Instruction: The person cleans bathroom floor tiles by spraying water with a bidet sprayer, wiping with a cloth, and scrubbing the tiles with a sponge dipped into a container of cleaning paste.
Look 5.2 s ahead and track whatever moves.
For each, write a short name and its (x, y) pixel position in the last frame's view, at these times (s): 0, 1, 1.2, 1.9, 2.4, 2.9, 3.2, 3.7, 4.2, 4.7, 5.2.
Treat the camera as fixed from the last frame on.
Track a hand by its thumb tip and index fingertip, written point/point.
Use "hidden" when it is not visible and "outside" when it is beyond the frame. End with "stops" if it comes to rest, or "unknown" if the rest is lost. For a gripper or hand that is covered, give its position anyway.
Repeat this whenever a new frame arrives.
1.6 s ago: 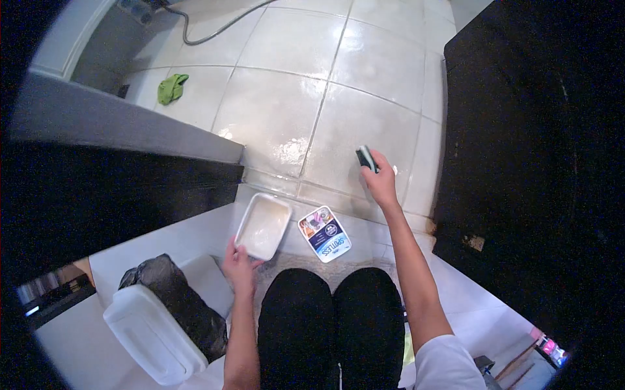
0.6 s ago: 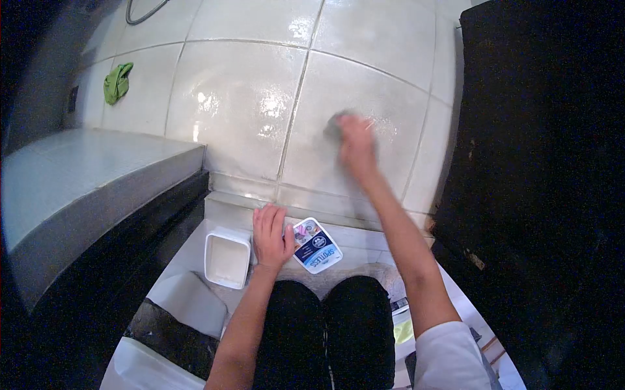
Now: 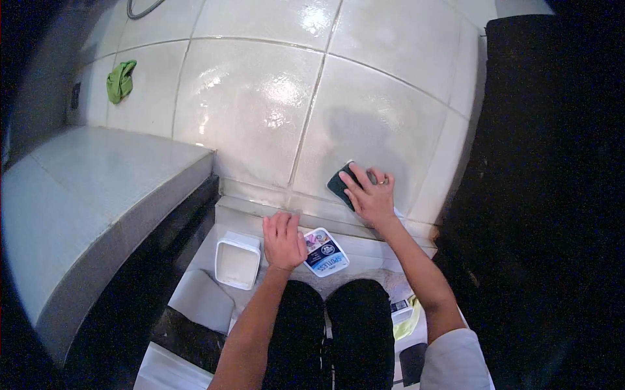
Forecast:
dark green scrub sponge: (346, 184) (323, 177) (384, 140) (268, 147) (280, 96) (320, 57) (450, 104) (368, 193) (324, 192) (384, 177) (341, 101)
right hand: (344, 190)/(341, 170) (343, 183)/(336, 164) (388, 149)/(388, 135) (272, 165)/(265, 148) (284, 110)/(277, 96) (315, 63)/(331, 53) (432, 103)/(450, 94) (369, 210)/(355, 197) (334, 211)/(317, 201) (391, 195)/(376, 180) (332, 116)/(324, 101)

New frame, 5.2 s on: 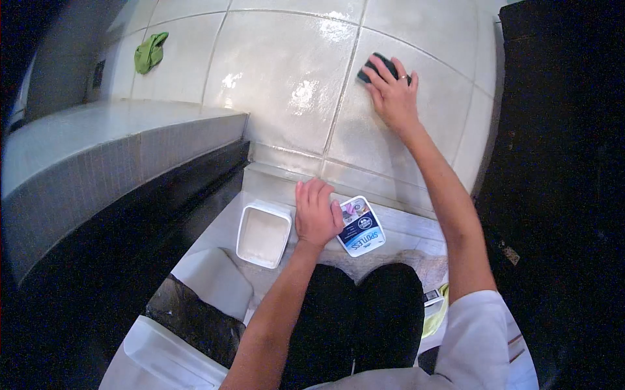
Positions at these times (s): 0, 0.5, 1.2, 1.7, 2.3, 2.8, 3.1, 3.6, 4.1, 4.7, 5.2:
dark green scrub sponge: (381, 71) (341, 75) (464, 13) outside outside outside outside outside outside outside outside
left hand: (335, 204)/(330, 188) (336, 205)/(331, 190) (408, 8)/outside unknown
right hand: (372, 85)/(365, 70) (332, 95)/(331, 78) (457, 17)/(458, 7) outside outside outside outside outside outside outside outside

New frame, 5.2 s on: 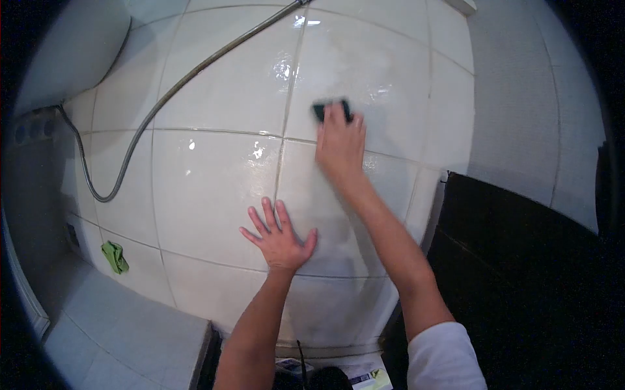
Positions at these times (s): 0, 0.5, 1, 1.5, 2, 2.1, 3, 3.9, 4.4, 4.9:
dark green scrub sponge: (332, 112) (304, 122) (334, 108) (328, 41) (400, 68) (394, 95) (328, 140) (387, 308) (334, 324) (305, 344)
right hand: (324, 125)/(330, 111) (301, 131)/(309, 110) (331, 123)/(333, 106) (327, 51)/(328, 36) (390, 76)/(396, 63) (386, 102)/(391, 88) (309, 169)/(324, 136) (374, 313)/(389, 303) (330, 330)/(332, 323) (307, 348)/(298, 346)

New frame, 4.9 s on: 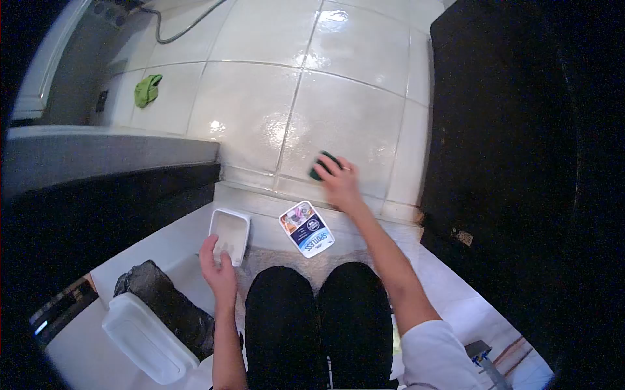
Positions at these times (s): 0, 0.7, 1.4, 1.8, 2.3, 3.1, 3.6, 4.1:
dark green scrub sponge: (325, 167) (248, 164) (297, 172) (262, 171) (342, 106) (413, 146) (429, 100) (391, 164)
left hand: (223, 255)/(217, 239) (208, 261)/(192, 254) (210, 253)/(210, 248) (210, 252)/(213, 246) (209, 251)/(213, 242) (210, 252)/(216, 241) (227, 250)/(215, 241) (301, 218)/(303, 199)
right hand: (325, 182)/(316, 167) (254, 173)/(244, 172) (303, 187)/(287, 177) (272, 183)/(257, 180) (332, 117)/(342, 101) (424, 138)/(410, 117) (423, 86)/(416, 80) (380, 158)/(381, 157)

